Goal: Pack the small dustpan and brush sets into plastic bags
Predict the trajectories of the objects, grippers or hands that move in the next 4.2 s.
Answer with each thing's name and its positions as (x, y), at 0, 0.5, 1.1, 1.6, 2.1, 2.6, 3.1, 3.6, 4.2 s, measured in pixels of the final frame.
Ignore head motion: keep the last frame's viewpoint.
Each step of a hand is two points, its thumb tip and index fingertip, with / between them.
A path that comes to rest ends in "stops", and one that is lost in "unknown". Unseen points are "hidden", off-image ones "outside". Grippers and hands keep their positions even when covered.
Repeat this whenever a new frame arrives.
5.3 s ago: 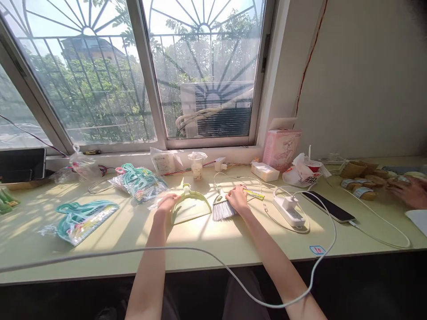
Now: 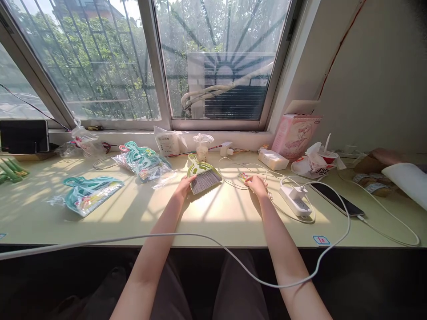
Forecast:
lime green dustpan: (203, 175) (203, 176) (211, 177) (217, 181) (214, 175) (214, 172) (218, 170) (213, 175) (213, 187)
lime green hand brush: (204, 178) (204, 179) (211, 179) (217, 183) (214, 176) (214, 173) (218, 172) (213, 176) (213, 187)
yellow printed label card: (246, 179) (240, 181) (214, 184) (215, 191) (217, 182) (217, 180) (221, 179) (218, 181) (219, 189)
clear plastic bag: (167, 180) (167, 180) (167, 180) (167, 180) (167, 180) (167, 180) (167, 180) (171, 183) (177, 168)
left hand: (200, 176)/(195, 175) (200, 176)/(194, 175) (203, 169)/(208, 176) (218, 184)/(215, 179) (212, 179)/(210, 173) (212, 179)/(209, 167) (194, 169)/(190, 164) (192, 180)/(188, 180) (180, 173)/(183, 171)
right hand: (247, 184)/(247, 182) (243, 186)/(241, 180) (219, 181)/(213, 182) (217, 183)/(213, 181) (223, 176)/(226, 173) (221, 173)/(225, 175) (219, 177)/(223, 176) (217, 181)/(220, 177) (218, 185)/(222, 182)

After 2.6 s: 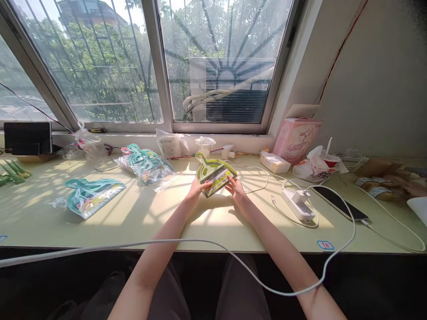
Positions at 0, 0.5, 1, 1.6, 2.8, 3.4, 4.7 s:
lime green dustpan: (216, 174) (220, 173) (214, 178) (214, 190) (210, 174) (208, 174) (221, 167)
lime green hand brush: (216, 176) (220, 174) (215, 179) (215, 190) (211, 174) (209, 175) (222, 169)
yellow printed label card: (219, 183) (223, 181) (220, 184) (221, 192) (215, 182) (216, 184) (224, 176)
clear plastic bag: (170, 184) (170, 184) (173, 185) (179, 171) (197, 160) (207, 171) (221, 166)
left hand: (214, 182)/(211, 169) (196, 171)/(192, 167) (193, 182)/(190, 183) (182, 176)/(185, 173) (186, 165)/(206, 166) (195, 170)/(205, 166) (221, 182)/(219, 177)
right hand: (223, 176)/(226, 177) (221, 180)/(225, 178) (219, 183)/(221, 180) (219, 187)/(224, 184) (214, 182)/(218, 180) (212, 184)/(215, 180) (223, 176)/(227, 176)

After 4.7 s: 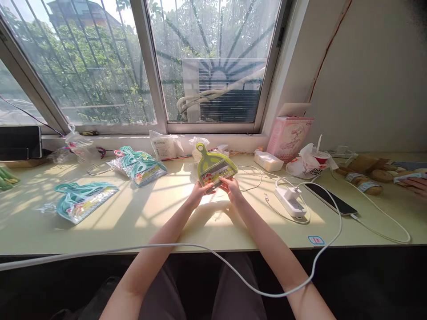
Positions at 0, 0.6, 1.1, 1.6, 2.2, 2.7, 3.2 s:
lime green dustpan: (215, 167) (212, 170) (209, 174) (204, 176) (210, 174) (213, 174) (207, 175)
lime green hand brush: (216, 169) (212, 172) (209, 175) (204, 176) (210, 175) (213, 174) (207, 176)
yellow printed label card: (218, 176) (216, 179) (211, 182) (204, 180) (213, 181) (214, 180) (209, 182)
clear plastic bag: (213, 165) (211, 170) (208, 173) (203, 175) (209, 174) (213, 173) (207, 174)
left hand: (215, 182)/(213, 177) (210, 184)/(207, 176) (207, 184)/(207, 176) (195, 175)/(199, 176) (206, 183)/(206, 178) (210, 187)/(206, 172) (201, 180)/(198, 177)

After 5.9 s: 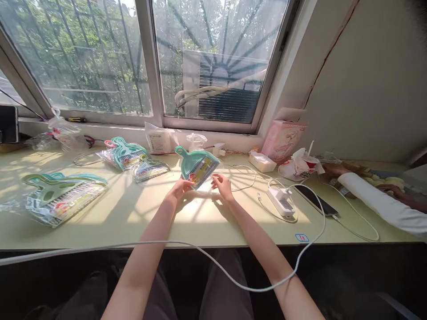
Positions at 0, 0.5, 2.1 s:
teal dustpan and brush set: (197, 166) (206, 171) (197, 171)
yellow printed label card: (203, 172) (212, 178) (211, 200)
left hand: (196, 183)/(195, 174) (202, 184)/(201, 178) (190, 169)/(192, 170)
right hand: (210, 174)/(211, 177) (212, 174)/(217, 172) (230, 172)/(232, 173)

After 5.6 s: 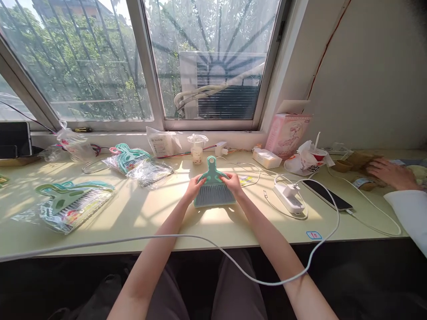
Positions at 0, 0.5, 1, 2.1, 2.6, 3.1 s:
teal dustpan and brush set: (213, 188) (196, 173) hidden (206, 176) (209, 176) (211, 174)
yellow printed label card: (246, 181) (236, 182) (216, 177) (212, 185) (214, 180) (217, 177)
left hand: (210, 176)/(209, 178) (193, 169)/(190, 170) unknown
right hand: (215, 175)/(216, 176) (236, 172)/(237, 174) (219, 168)/(216, 167) (217, 176)/(217, 171) (212, 177)/(215, 178) (215, 178)/(220, 176)

